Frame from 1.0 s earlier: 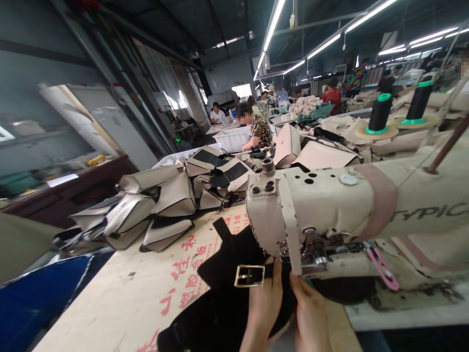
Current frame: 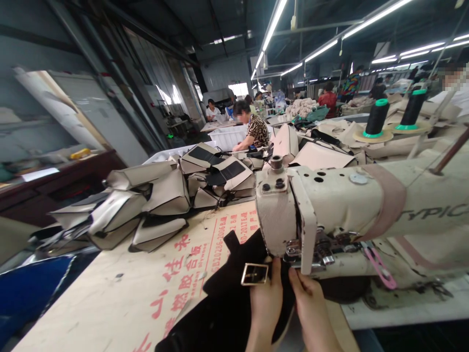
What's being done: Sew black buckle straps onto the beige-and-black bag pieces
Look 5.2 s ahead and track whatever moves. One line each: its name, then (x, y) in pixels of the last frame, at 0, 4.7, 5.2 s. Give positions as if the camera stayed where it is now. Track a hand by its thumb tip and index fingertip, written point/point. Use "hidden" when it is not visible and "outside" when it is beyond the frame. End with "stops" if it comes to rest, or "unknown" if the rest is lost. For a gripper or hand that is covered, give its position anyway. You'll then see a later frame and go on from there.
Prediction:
beige-and-black bag piece with buckle strap: (229, 308) (226, 290) (192, 311)
left hand: (275, 263)/(280, 260) (270, 255)/(273, 259) unknown

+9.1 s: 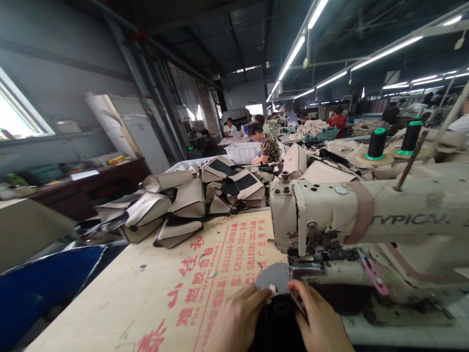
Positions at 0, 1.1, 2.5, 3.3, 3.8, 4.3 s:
beige-and-black bag piece with buckle strap: (278, 328) (293, 333) (289, 335) (288, 322) (260, 312) (250, 320)
right hand: (307, 313)/(292, 290) (308, 312)/(308, 319) (302, 294)/(293, 293) (298, 284)/(291, 286) (294, 274)/(284, 276) (296, 273)/(287, 284)

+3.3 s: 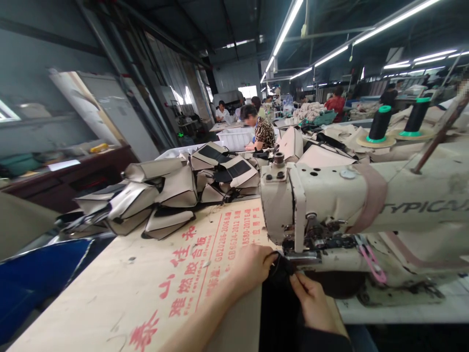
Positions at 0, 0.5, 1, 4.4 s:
beige-and-black bag piece with buckle strap: (280, 315) (251, 306) (240, 317) (235, 304)
right hand: (292, 276)/(283, 277) (287, 265)/(277, 267) (290, 266)/(279, 276) unknown

